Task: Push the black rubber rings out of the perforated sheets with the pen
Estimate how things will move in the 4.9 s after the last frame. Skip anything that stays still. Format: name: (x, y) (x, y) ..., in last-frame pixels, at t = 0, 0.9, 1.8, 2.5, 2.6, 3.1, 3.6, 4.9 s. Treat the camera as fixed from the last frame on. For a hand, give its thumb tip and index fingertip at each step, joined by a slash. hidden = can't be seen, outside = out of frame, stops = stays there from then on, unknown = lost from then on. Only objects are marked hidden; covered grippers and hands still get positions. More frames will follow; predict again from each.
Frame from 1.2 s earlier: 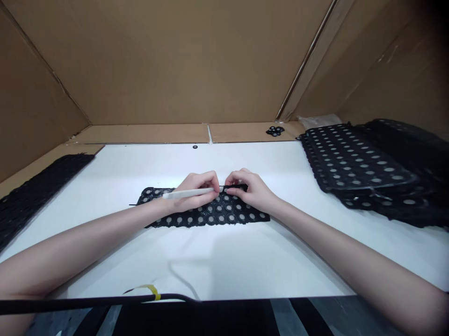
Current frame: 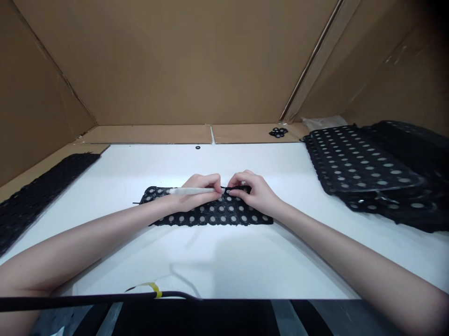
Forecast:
white pen: (196, 190) (197, 185) (198, 186) (197, 188) (198, 189) (189, 174) (196, 191) (195, 188)
left hand: (220, 194)/(216, 196) (219, 193)/(214, 195) (225, 194)/(217, 196) (224, 188)/(208, 200) (224, 189)/(208, 200) (211, 163)/(212, 184) (224, 185)/(218, 207) (224, 185)/(212, 208)
right hand: (232, 190)/(231, 191) (232, 191)/(231, 192) (231, 192)/(232, 192) (233, 192)/(230, 193) (232, 191)/(230, 192) (231, 200)/(230, 192) (232, 199)/(232, 195) (234, 216)/(234, 200)

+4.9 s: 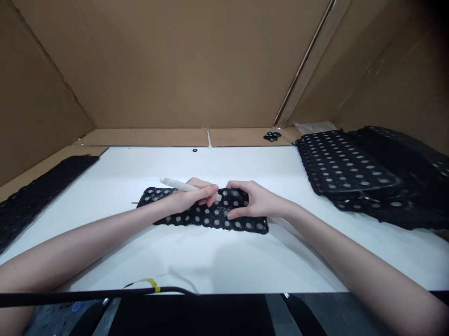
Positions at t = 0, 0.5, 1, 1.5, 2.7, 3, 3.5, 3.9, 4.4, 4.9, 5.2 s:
white pen: (191, 189) (190, 206) (194, 212) (192, 208) (194, 207) (193, 203) (193, 206) (191, 206) (185, 199) (191, 206) (192, 205)
left hand: (218, 186)/(207, 207) (223, 205)/(209, 226) (225, 211)/(206, 228) (224, 205)/(210, 225) (226, 210)/(208, 226) (225, 206)/(207, 224) (225, 207)/(208, 224) (222, 201)/(211, 221) (212, 186)/(208, 208) (224, 202)/(213, 226) (225, 202)/(214, 225)
right hand: (227, 215)/(228, 200) (231, 215)/(231, 201) (231, 216)/(233, 203) (231, 217)/(233, 204) (231, 218)/(233, 205) (231, 218)/(234, 205) (231, 218)/(232, 205) (234, 214)/(232, 202) (239, 196)/(226, 171) (237, 204)/(222, 180) (234, 218)/(222, 182)

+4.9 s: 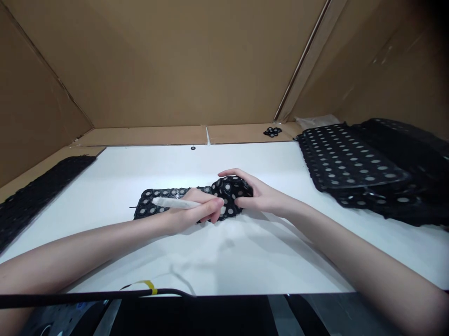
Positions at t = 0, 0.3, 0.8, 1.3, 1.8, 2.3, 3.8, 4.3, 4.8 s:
left hand: (223, 201)/(211, 226) (223, 200)/(213, 225) (225, 204)/(215, 229) (227, 207)/(215, 229) (228, 208)/(209, 230) (227, 207)/(210, 229) (229, 210)/(209, 229) (228, 207)/(209, 229) (227, 202)/(212, 227)
right hand: (236, 202)/(221, 178) (234, 217)/(221, 180) (237, 213)/(223, 186) (234, 218)/(220, 187) (236, 217)/(219, 193) (237, 218)/(223, 193) (238, 218)/(226, 193) (236, 216)/(228, 189) (236, 214)/(228, 189)

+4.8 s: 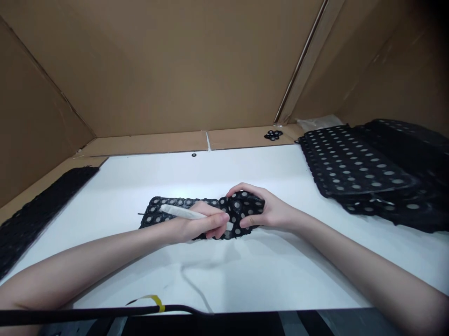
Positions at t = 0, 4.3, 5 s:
white pen: (196, 217) hidden (113, 199)
black perforated rubber sheet: (205, 217) (204, 214) (153, 218)
right hand: (239, 225)/(229, 199) (225, 198)/(227, 192) (186, 201)/(186, 197)

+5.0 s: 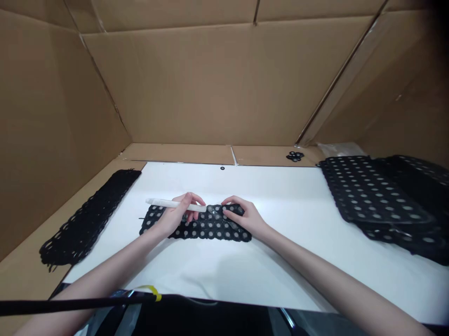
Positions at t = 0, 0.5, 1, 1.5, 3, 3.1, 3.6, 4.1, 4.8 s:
white pen: (177, 204) (202, 200) (192, 193) (189, 191) (194, 187) (193, 187) (196, 191) stops
black perforated rubber sheet: (196, 222) (198, 223) (199, 223) (196, 220) (208, 215) stops
left hand: (191, 192)/(203, 206) (215, 190)/(223, 210) (204, 182)/(213, 201) (199, 179)/(211, 197) (208, 182)/(209, 196) (207, 181)/(209, 196) (210, 186)/(211, 199) (213, 191)/(205, 205) (214, 194)/(203, 205)
right hand: (225, 211)/(224, 207) (226, 212)/(224, 204) (222, 236)/(227, 223) (223, 226)/(223, 219) (218, 197)/(219, 200) stops

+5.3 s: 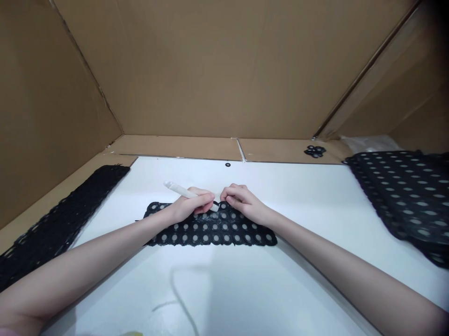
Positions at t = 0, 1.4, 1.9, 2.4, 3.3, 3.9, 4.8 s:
white pen: (192, 196) (184, 197) (193, 209) (195, 213) (194, 209) (194, 206) (194, 220)
left hand: (215, 195)/(203, 212) (209, 190)/(203, 212) (218, 205)/(206, 224) (220, 211)/(205, 225) (218, 204)/(217, 222) (218, 202)/(211, 224) (213, 217)/(219, 229)
right hand: (225, 197)/(222, 204) (220, 223)/(213, 199) (220, 221)/(214, 201) (220, 221)/(214, 203) (224, 198)/(217, 197) (224, 198)/(218, 205) (224, 222)/(216, 203)

